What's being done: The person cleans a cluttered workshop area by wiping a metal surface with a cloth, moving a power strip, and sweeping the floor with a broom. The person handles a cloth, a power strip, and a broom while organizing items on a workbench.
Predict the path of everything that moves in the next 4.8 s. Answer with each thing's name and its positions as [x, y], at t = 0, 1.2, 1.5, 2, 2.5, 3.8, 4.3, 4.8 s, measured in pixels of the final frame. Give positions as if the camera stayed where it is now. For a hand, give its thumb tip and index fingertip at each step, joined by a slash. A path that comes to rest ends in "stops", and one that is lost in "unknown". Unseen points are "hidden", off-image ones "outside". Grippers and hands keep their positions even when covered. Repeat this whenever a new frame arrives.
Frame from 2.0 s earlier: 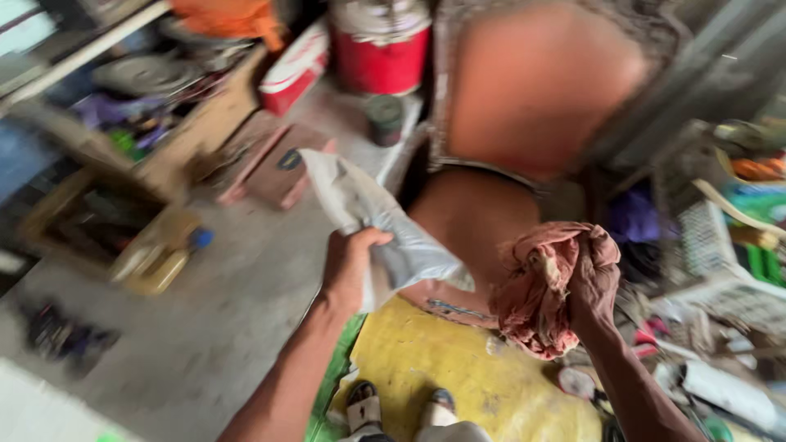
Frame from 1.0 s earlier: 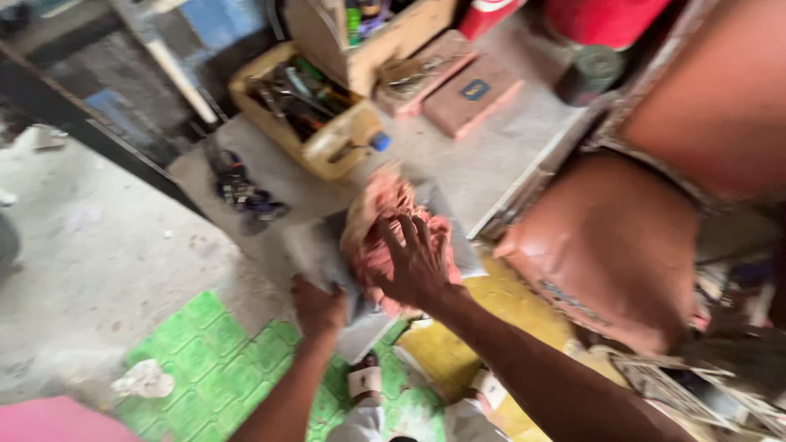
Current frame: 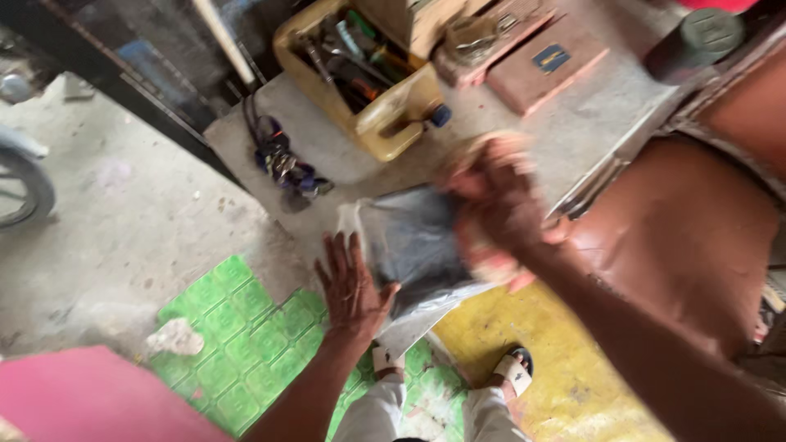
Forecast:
clear plastic packet with dark contents: [424, 246] [436, 234] [411, 229] [456, 215] [402, 243] [394, 252] [397, 265] [446, 226]
reddish-pink patterned cloth: [497, 209] [544, 267] [530, 220] [416, 230] [482, 206] [445, 254] [444, 224] [391, 239]
left hand: [397, 287]/[352, 235] [396, 284]/[353, 242] [391, 277]/[349, 256] [393, 286]/[363, 239] [382, 285]/[354, 240] [358, 242]/[328, 226] [347, 245]/[336, 229] [337, 241]/[332, 233]
right hand: [436, 224]/[441, 185] [527, 241]/[529, 232] [522, 182]/[542, 182] [376, 262]/[380, 217] [452, 209]/[472, 179] [424, 272]/[425, 229] [391, 225]/[397, 196] [364, 281]/[349, 243]

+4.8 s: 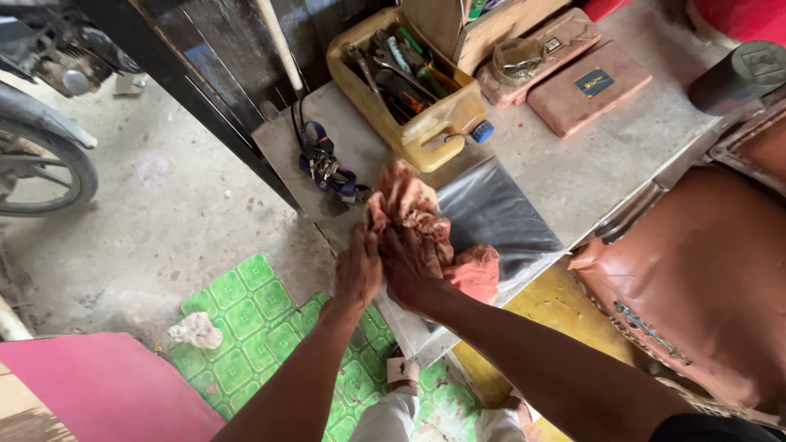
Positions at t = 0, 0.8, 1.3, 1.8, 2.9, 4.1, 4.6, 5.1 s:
clear plastic packet with dark contents: [479, 233] [467, 237] [485, 238] [476, 219] [511, 204] [510, 244] [448, 251] [498, 235]
reddish-pink patterned cloth: [424, 239] [444, 291] [427, 268] [473, 277] [546, 251] [457, 250] [507, 220] [435, 236]
left hand: [373, 235]/[367, 228] [373, 242]/[361, 217] [367, 234]/[363, 231] [399, 250]/[373, 223] [477, 206]/[479, 201] [420, 301]/[401, 262] [411, 290]/[403, 265] [384, 262]/[375, 219]
right hand: [393, 276]/[382, 239] [430, 344]/[413, 317] [402, 298]/[398, 264] [463, 276]/[446, 259] [557, 231]/[563, 236] [432, 261]/[444, 248] [434, 217]/[443, 199] [390, 263]/[399, 229]

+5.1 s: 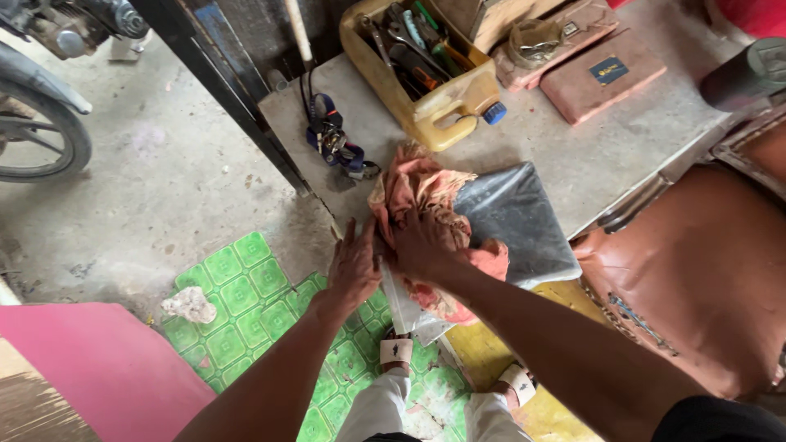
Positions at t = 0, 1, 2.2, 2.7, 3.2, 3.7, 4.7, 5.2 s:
clear plastic packet with dark contents: [497, 233] [495, 238] [448, 246] [453, 234] [505, 264] [664, 305] outside outside
reddish-pink patterned cloth: [432, 233] [435, 256] [516, 240] [528, 241] [605, 306] [713, 304] outside outside
left hand: [379, 260]/[370, 216] [379, 260]/[366, 211] [383, 253]/[377, 216] [438, 233]/[418, 174] [489, 254]/[476, 216] [701, 280]/[683, 236] outside outside
right hand: [385, 262]/[394, 226] [397, 301]/[404, 256] [498, 244]/[508, 204] [544, 258]/[546, 228] [639, 286]/[657, 265] [782, 290]/outside outside outside

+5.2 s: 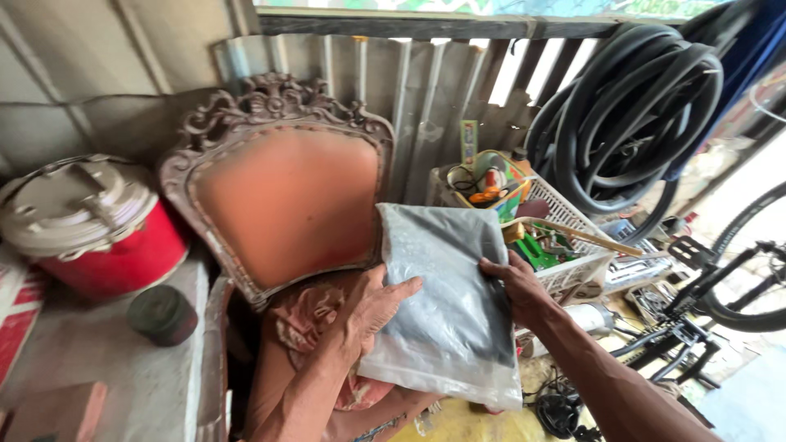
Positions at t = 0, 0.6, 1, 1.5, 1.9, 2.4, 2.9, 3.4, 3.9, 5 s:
clear plastic packet with dark contents: [445, 301] [571, 230] [584, 211] [596, 179] [590, 149] [574, 156] [565, 159] [565, 102] [546, 85] [520, 102]
left hand: [420, 283]/[416, 274] [535, 249]/[533, 236] [512, 244]/[507, 242] [489, 229]/[474, 232] [485, 220]/[468, 216] [488, 222]/[475, 222] [482, 223]/[473, 226] [485, 223]/[474, 227] [479, 220]/[470, 224] [471, 223]/[465, 229]
right hand: [480, 261]/[479, 254] [600, 238]/[600, 227] [615, 213]/[619, 210] [594, 182]/[598, 162] [586, 138]/[590, 124] [549, 142]/[555, 135] [553, 142]/[544, 129] [531, 107]/[529, 111] [523, 77]/[507, 86] [521, 101]/[511, 98]

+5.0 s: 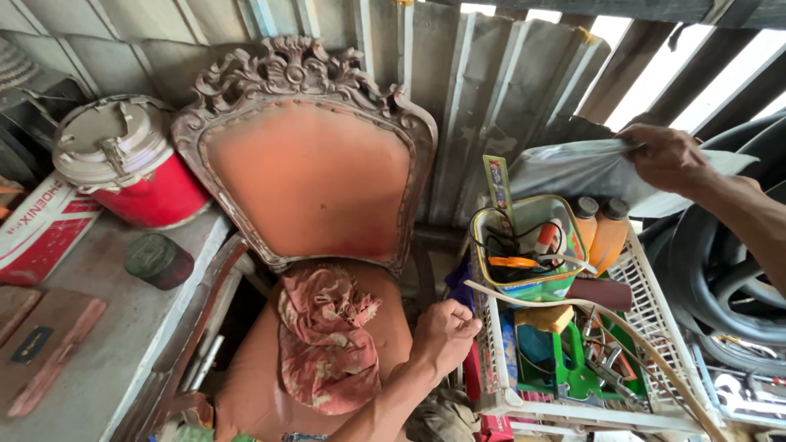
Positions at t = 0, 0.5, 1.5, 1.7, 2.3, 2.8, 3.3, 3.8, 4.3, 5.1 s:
clear plastic packet with dark contents: [608, 176] [574, 162] [591, 147] [594, 144] [593, 175] [587, 178] stops
green tub with yellow rim holding tools: [528, 249] [528, 249] [528, 249] [528, 249] [528, 249] [528, 249] [494, 238] [495, 239] [527, 243] [522, 231]
yellow sponge block: [544, 317] [544, 317] [544, 317] [544, 317] [544, 317] [544, 317] [544, 317] [544, 317] [538, 310] [505, 316]
left hand: [478, 321]/[470, 323] [470, 322]/[466, 327] [464, 322]/[456, 324] [465, 320]/[456, 322] [483, 312]/[462, 298] [470, 280]/[456, 281] [480, 239]/[466, 235] [471, 241]/[457, 260] [502, 249]/[489, 253] [508, 330]/[498, 321]
right hand: [632, 151]/[617, 143] [592, 143]/[579, 134] [603, 151]/[609, 96] [611, 140]/[619, 106] [572, 187]/[572, 174] [550, 224]/[566, 213] [543, 240]/[543, 241] [589, 252]/[581, 263] [546, 295]/[549, 305] [528, 337]/[534, 323]

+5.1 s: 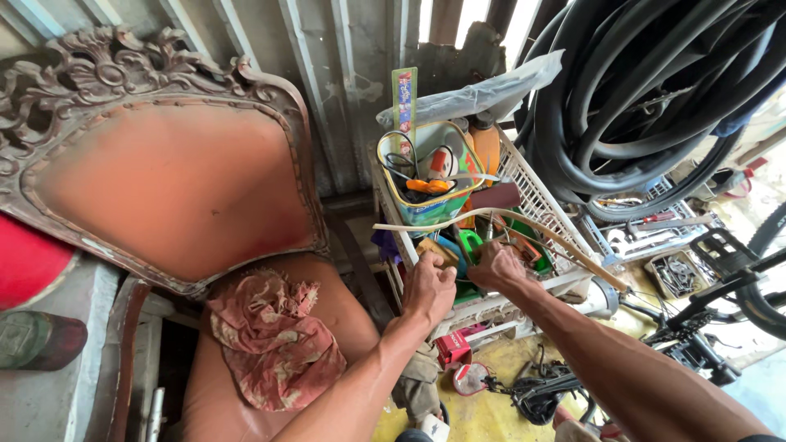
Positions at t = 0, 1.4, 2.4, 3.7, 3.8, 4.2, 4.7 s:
yellow sponge block: [436, 253] [447, 240] [447, 240] hidden hidden hidden hidden
left hand: [450, 268]/[440, 263] [471, 271]/[453, 261] [689, 404]/[717, 411] unknown
right hand: [470, 270]/[474, 256] [538, 235]/[547, 228] outside/[746, 401] unknown

